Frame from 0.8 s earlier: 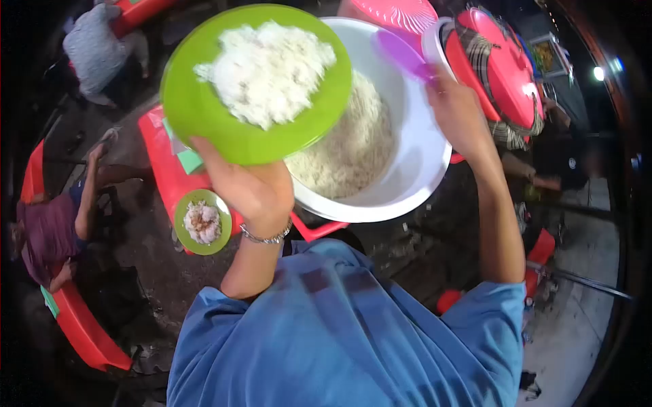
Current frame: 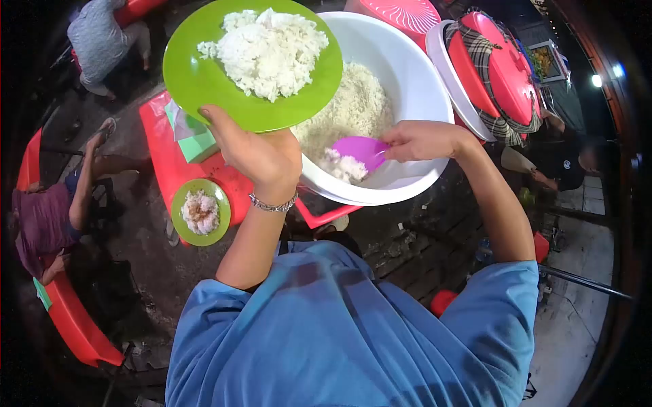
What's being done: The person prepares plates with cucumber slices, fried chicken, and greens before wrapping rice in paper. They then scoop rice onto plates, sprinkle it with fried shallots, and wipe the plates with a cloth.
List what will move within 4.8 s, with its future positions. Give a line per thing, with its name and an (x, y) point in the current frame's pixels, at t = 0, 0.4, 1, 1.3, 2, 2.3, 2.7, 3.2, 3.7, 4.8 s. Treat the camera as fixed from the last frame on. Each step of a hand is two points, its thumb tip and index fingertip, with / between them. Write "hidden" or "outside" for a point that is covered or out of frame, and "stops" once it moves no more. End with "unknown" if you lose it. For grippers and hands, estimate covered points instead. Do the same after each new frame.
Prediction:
green plate of white rice: (253, 64) (251, 87) (173, 233) (198, 285) (223, 203) (222, 201) (216, 197) (214, 198) (210, 202) (208, 197)
purple plastic rice paddle: (367, 153) (396, 85) (387, 149) (400, 152) stops
metal spoon: hidden hidden hidden hidden hidden hidden hidden (237, 154) (238, 140) (221, 174)
left hand: (201, 111)/(216, 71) (197, 135)/(211, 94) (151, 289)/(147, 259) (178, 317)/(179, 297) (192, 204)/(206, 197) (193, 199)/(207, 193) (187, 194)/(201, 189) (183, 196)/(200, 190) (179, 203)/(196, 195) (179, 196)/(196, 190)
right hand: (388, 153)/(386, 153) (419, 114)/(412, 120) (376, 177)/(379, 174) (301, 251)/(302, 249) (244, 143)/(248, 144) (247, 146)/(250, 149) (248, 154)/(252, 155) (239, 158)/(244, 158) (242, 143)/(247, 144) (233, 171)/(231, 169)

